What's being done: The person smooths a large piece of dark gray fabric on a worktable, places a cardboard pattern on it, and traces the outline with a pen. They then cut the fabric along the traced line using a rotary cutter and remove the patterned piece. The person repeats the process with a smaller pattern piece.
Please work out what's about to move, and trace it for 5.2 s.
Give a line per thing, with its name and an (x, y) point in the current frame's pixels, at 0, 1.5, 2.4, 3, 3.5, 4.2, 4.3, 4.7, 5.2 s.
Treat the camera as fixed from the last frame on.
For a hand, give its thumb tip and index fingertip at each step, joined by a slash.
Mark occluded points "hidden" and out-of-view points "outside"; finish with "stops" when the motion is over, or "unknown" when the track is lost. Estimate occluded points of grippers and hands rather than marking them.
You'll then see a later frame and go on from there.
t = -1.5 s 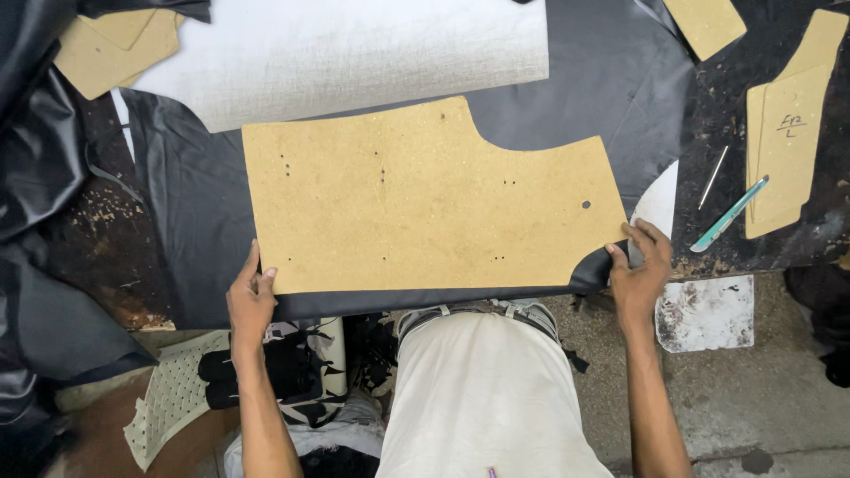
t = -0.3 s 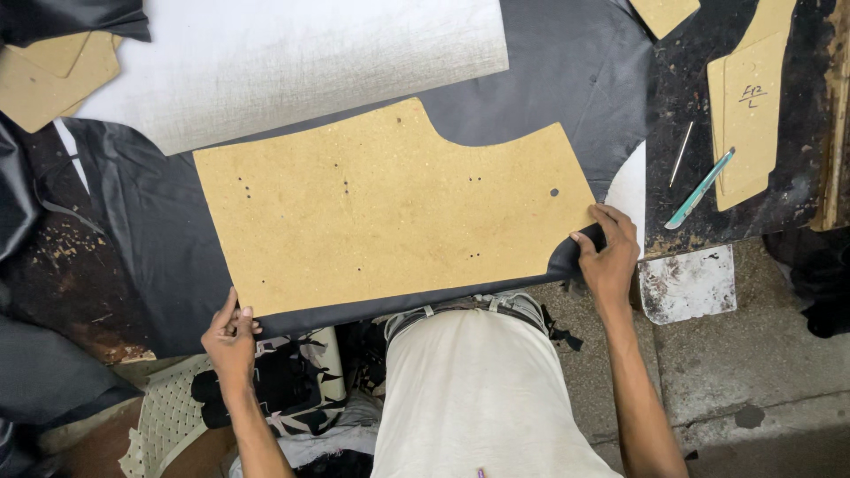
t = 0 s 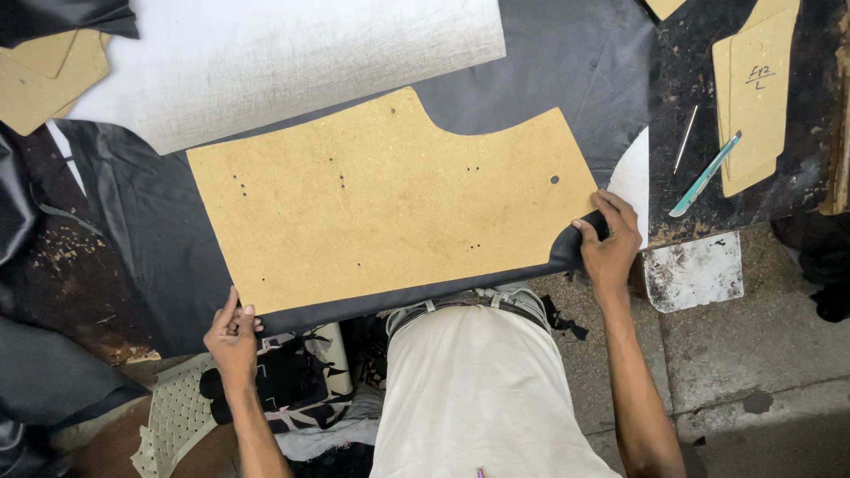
large cardboard pattern: (388, 206) (372, 204) (377, 204) (380, 205) (346, 202) (387, 205) (388, 203) (393, 192) (517, 174)
left hand: (252, 306)/(236, 287) (249, 307)/(232, 289) (323, 297)/(242, 272) (302, 308)/(218, 274) (297, 307)/(211, 274) (277, 307)/(240, 295) (282, 305)/(246, 294) (296, 307)/(262, 293) (484, 384)/(480, 382)
right hand: (576, 223)/(595, 197) (578, 223)/(602, 203) (581, 223)/(589, 199) (575, 206)/(589, 181) (529, 305)/(531, 293) (510, 248)/(565, 175) (513, 247)/(568, 170) (536, 241)/(595, 155) (578, 246)/(609, 181)

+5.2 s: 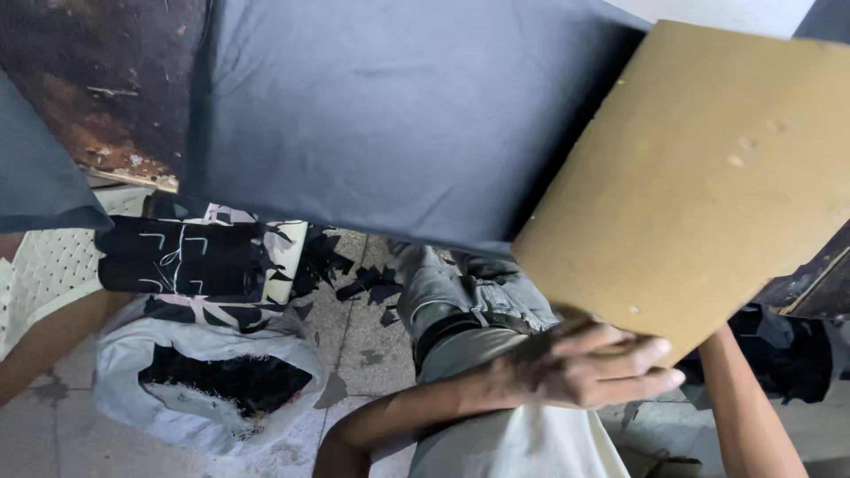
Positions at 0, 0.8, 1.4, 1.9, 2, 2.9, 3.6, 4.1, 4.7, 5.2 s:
large cardboard pattern: (691, 186) (654, 152) (535, 130) (516, 119) (509, 116) (499, 119) (493, 121) (537, 124) (532, 146) (528, 137)
teal cutting knife: (766, 258) (766, 258) (766, 258) (775, 242) (781, 239) (758, 241) (716, 260) (618, 112) (559, 24) outside
left hand: (645, 373)/(669, 373) (590, 333)/(601, 318) (462, 124)/(423, 63) (443, 109)/(401, 48) (439, 109)/(397, 50) (428, 117)/(399, 56) (420, 111)/(393, 54) (453, 107)/(417, 48) (478, 123)/(453, 65) (493, 129)/(456, 78)
right hand: (645, 266)/(689, 224) (638, 245)/(693, 204) (678, 227)/(732, 215) (741, 226)/(740, 221) (754, 231)/(756, 227) (752, 226)/(752, 230) (705, 250)/(712, 248) (619, 130)/(623, 102) (405, 164)/(383, 169) (482, 34)/(455, 38)

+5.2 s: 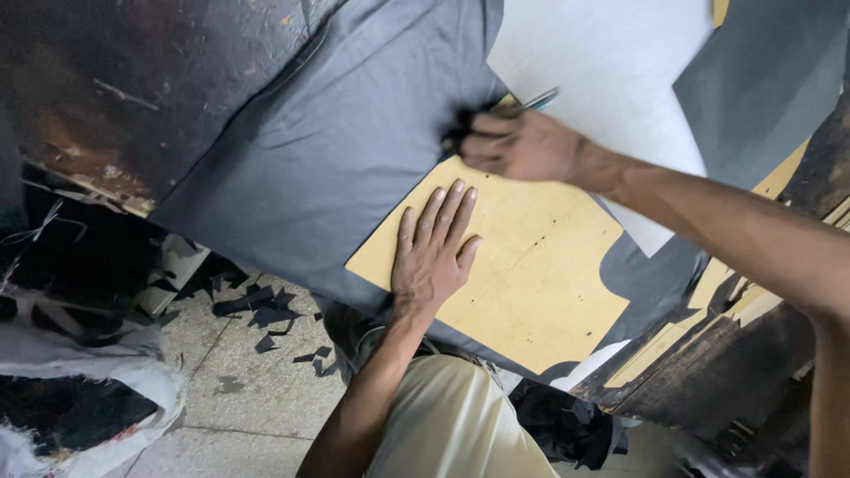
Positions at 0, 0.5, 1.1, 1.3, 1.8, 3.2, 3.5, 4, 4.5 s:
large cardboard pattern: (511, 259) (498, 260) (491, 252) (495, 255) (489, 254) (511, 263) (523, 272) (479, 237) (515, 276)
teal cutting knife: (538, 101) (517, 111) (648, 272) (654, 283) (600, 237) (610, 303) (567, 362) (570, 385) (371, 283)
left hand: (481, 237)/(470, 189) (494, 235)/(489, 190) (458, 230)/(445, 178) (480, 223)/(478, 172) (539, 284)/(568, 230) (559, 347)/(587, 302) (552, 347)/(589, 301) (443, 272)/(422, 202) (433, 262)/(433, 181)
right hand: (499, 162)/(477, 155) (514, 129)/(518, 108) (599, 248)/(606, 220) (613, 250)/(619, 234) (583, 248)/(587, 236) (600, 310)/(605, 295) (557, 370)/(564, 357) (561, 387)/(568, 373) (367, 300)/(375, 271)

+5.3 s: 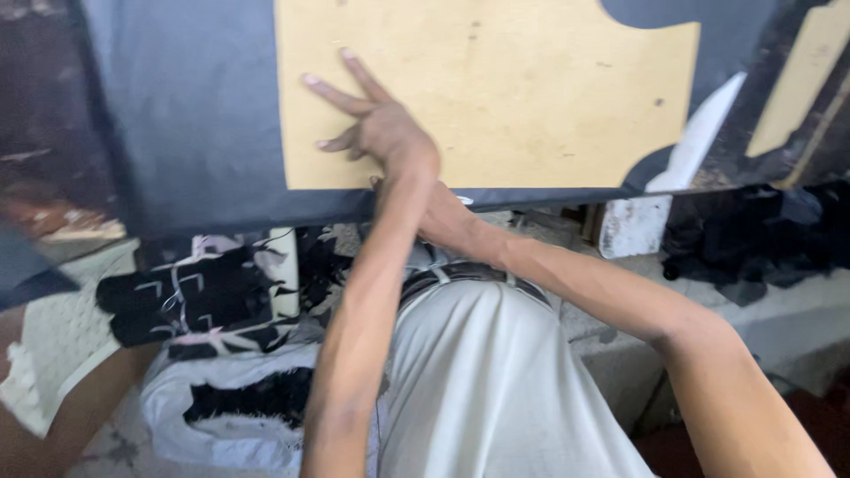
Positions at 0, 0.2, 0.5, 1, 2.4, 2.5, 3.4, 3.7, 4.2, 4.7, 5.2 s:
large cardboard pattern: (485, 93) (446, 89) (433, 95) (446, 114) (463, 87) (467, 86) hidden hidden outside stops
teal cutting knife: (460, 200) (549, 201) hidden hidden (608, 183) (615, 185) (620, 172) (633, 172) (637, 174) (623, 174) (630, 172)
left hand: (353, 134)/(337, 51) (416, 161)/(337, 76) (393, 149)/(287, 66) (586, 194)/(585, 127) (483, 122)/(497, 20) (447, 80)/outside unknown
right hand: (377, 200)/(364, 175) (496, 218)/(470, 184) (608, 221)/(586, 183) (613, 217)/(595, 186) (589, 191)/(613, 167) (577, 191)/(607, 169) (573, 172)/(593, 184) (584, 183)/(605, 190) (592, 178)/(612, 182) (586, 175)/(605, 176) (590, 175)/(610, 175)

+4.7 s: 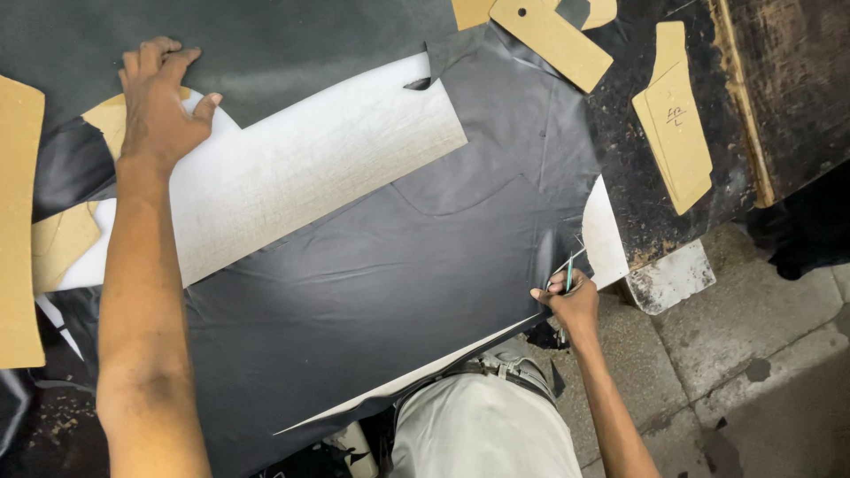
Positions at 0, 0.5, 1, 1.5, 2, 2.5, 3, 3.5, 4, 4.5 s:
teal cutting knife: (568, 276) (570, 276) (542, 317) (553, 264) (543, 240) (507, 325) (499, 306) (565, 225) (552, 212) (526, 220)
gray-green fabric panel: (292, 42) (275, 48) (383, 224) (425, 264) (404, 271) (349, 316) (342, 316) (372, 304) (376, 298) (379, 290)
left hand: (217, 100)/(197, 64) (164, 59)/(157, 56) (480, 299)/(473, 263) (353, 304)/(329, 275) (293, 316)/(287, 324) (268, 382)/(251, 387) (252, 376)/(246, 382) (240, 383)/(230, 392) (240, 370)/(234, 382) (251, 360)/(235, 369)
right hand: (535, 290)/(553, 285) (535, 292)/(553, 286) (555, 278)/(519, 294) (541, 287)/(536, 279) (518, 266)/(545, 240) (495, 343)/(502, 305) (493, 312)/(506, 288) (550, 229)/(561, 236) (545, 220)/(561, 213) (523, 229)/(532, 211)

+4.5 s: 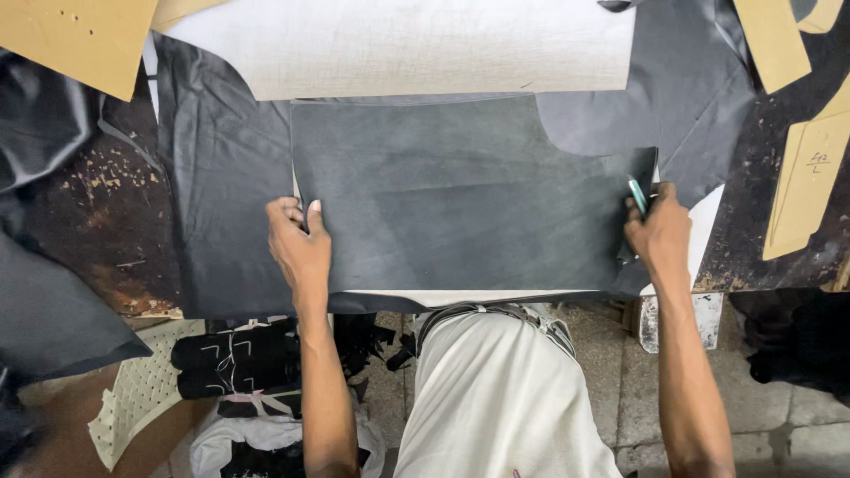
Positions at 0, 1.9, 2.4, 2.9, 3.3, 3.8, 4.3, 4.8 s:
teal cutting knife: (637, 197) hidden (711, 211) (691, 239) (714, 216) (641, 128) (709, 155) (746, 258)
gray-green fabric panel: (465, 199) outside stops
irregular dark gray fabric offcut: (677, 93) (677, 93) (661, 109) (624, 219) (626, 221) (536, 163) (527, 168) (544, 160)
left hand: (318, 206)/(298, 207) (518, 236)/(516, 231) (594, 116)/(572, 97) (569, 224)/(553, 206) (490, 226)/(481, 225) (405, 214)/(397, 206) (619, 208)/(612, 155) (516, 182)/(501, 136)

